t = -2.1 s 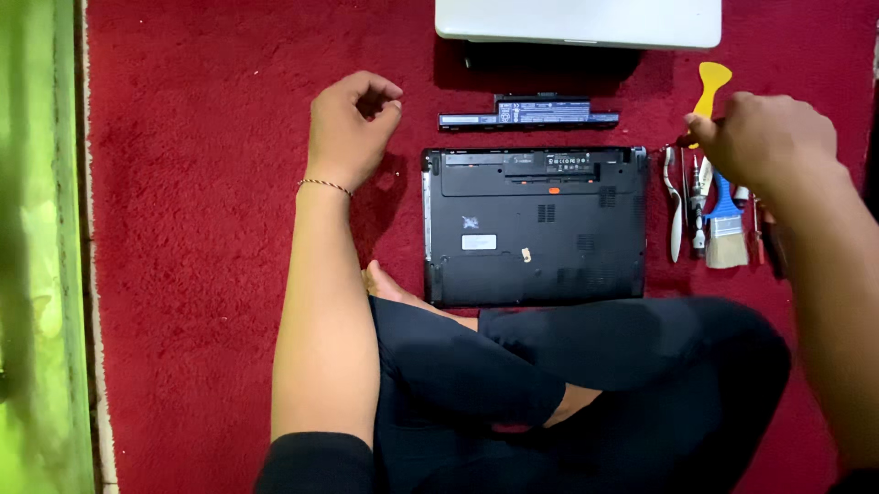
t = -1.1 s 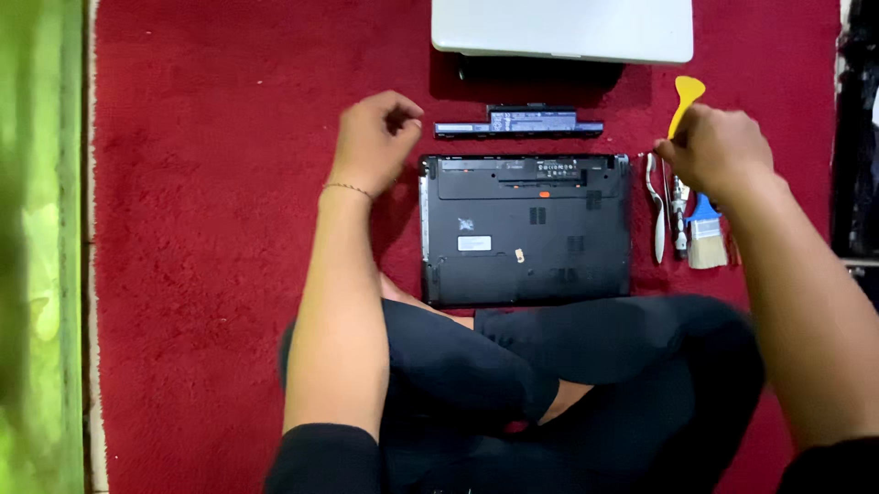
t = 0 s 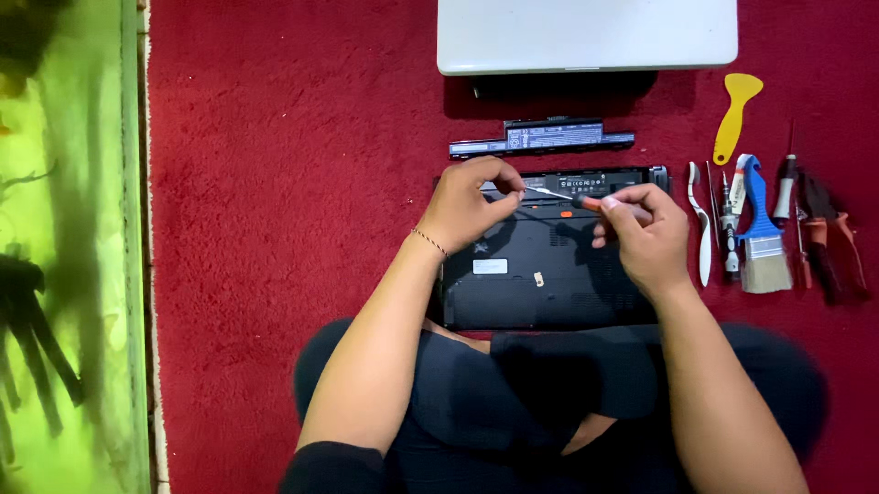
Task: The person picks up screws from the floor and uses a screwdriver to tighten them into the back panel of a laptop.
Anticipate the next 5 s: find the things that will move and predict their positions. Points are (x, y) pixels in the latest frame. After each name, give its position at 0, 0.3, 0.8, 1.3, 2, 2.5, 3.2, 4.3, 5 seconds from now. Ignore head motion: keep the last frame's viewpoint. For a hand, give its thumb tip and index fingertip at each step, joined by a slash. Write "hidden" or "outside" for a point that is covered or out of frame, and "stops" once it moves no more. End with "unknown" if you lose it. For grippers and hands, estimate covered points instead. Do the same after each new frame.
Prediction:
tiny screw: hidden hidden hidden hidden hidden (497, 188) (519, 199) (515, 206) (522, 201)
left hand: (518, 197)/(523, 190) (515, 198)/(520, 191) (448, 187)/(453, 186) (403, 242)/(394, 227) (388, 205)/(384, 195) (493, 188)/(496, 184) (514, 207)/(520, 189) (515, 213)/(514, 203) (467, 202)/(470, 178)

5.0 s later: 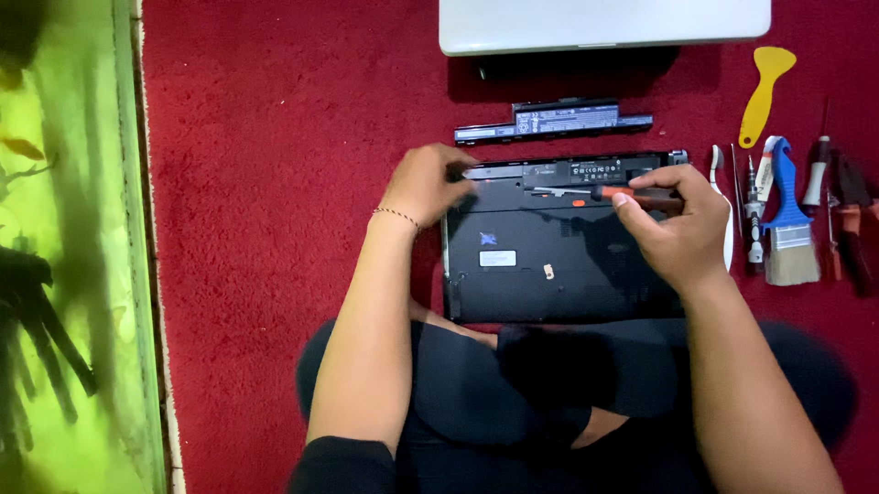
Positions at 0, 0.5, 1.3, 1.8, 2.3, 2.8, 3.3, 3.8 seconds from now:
orange-handled screwdriver: (611, 192) (512, 162) (482, 162) hidden hidden hidden hidden hidden
left hand: (475, 190)/(478, 164) (459, 186)/(463, 161) (462, 176)/(468, 146) (495, 164)/(491, 116) (476, 162)/(488, 108) (491, 158)/(468, 70) (491, 163)/(486, 125) (409, 182)/(412, 178)
right hand: (619, 194)/(636, 185) (511, 162)/(519, 154) (487, 169)/(498, 155) (472, 143)/(500, 136) (456, 149)/(485, 125) (463, 144)/(484, 124) (458, 139)/(500, 130) (485, 155)/(490, 145)

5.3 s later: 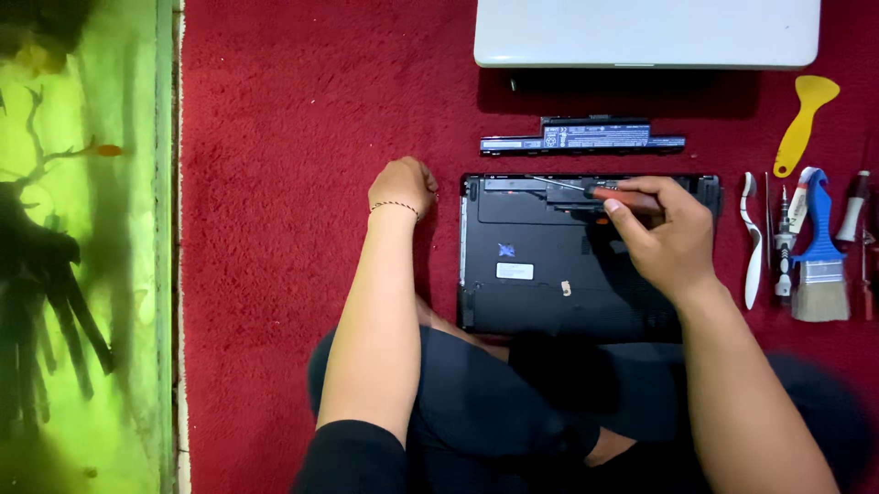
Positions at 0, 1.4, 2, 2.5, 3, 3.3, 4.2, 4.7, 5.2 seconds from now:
orange-handled screwdriver: (602, 193) (613, 196) (615, 196) (618, 196) (631, 191) (661, 179) (632, 178) hidden hidden
tiny screw: hidden (524, 174) (526, 174) (527, 174) (555, 173) hidden hidden hidden hidden
left hand: (427, 194)/(433, 196) (520, 174)/(525, 168) (521, 173)/(526, 168) (523, 175)/(527, 168) (521, 181)/(526, 164) (527, 225)/(528, 181) (522, 222)/(527, 187) (405, 180)/(407, 172) (421, 189)/(425, 176)
right hand: (603, 204)/(613, 188) (623, 200)/(637, 187) (627, 200)/(637, 188) (629, 202)/(643, 189) (640, 201)/(655, 189) (667, 190)/(678, 180) (626, 187)/(658, 174) (609, 171)/(651, 160) (617, 162)/(653, 151)

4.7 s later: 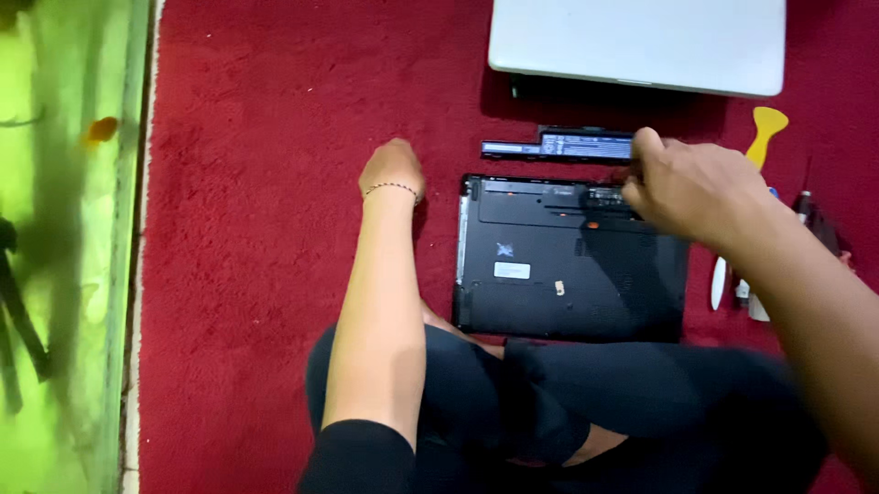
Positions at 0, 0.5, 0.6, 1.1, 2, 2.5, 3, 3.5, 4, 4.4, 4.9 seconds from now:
left hand: (405, 173)/(405, 166) (419, 183)/(421, 172) (420, 188)/(420, 173) (421, 202)/(418, 176) (461, 177)/(463, 181) (484, 175)/(490, 172) (488, 180)/(495, 178) (491, 185)/(494, 180) (496, 185)/(499, 181) (496, 187)/(499, 181) (503, 190)/(507, 185)
right hand: (617, 171)/(652, 164) (624, 163)/(653, 157) (618, 165)/(660, 163) (623, 162)/(662, 161) (628, 157)/(660, 157) (627, 164)/(658, 164) (627, 168)/(659, 159) (630, 179)/(641, 164) (626, 179)/(642, 158) (617, 168)/(653, 162) (612, 173)/(635, 159)

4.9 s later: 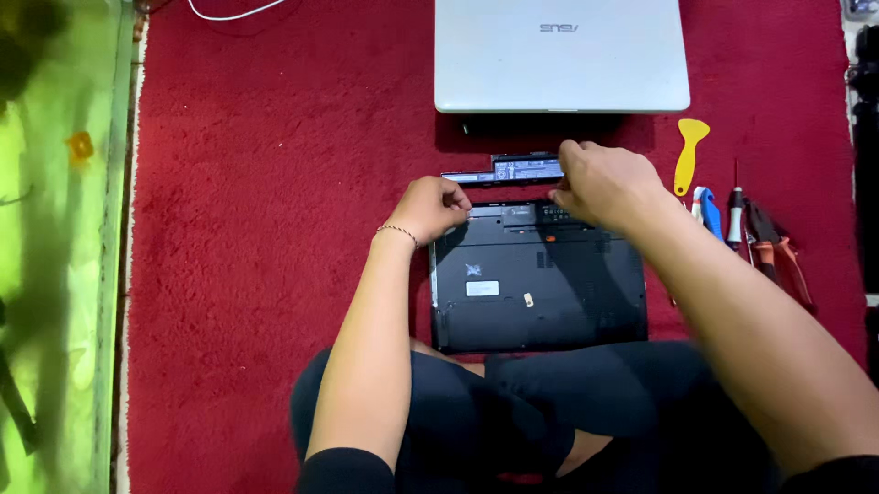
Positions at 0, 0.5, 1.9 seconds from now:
orange-handled screwdriver: hidden (587, 203) (596, 233)
tiny screw: hidden (487, 210) (518, 224)
left hand: (464, 217)/(468, 212) (483, 217)/(488, 204) (513, 230)/(517, 208)
right hand: (557, 191)/(575, 176) (579, 210)/(596, 198) (601, 236)/(619, 222)

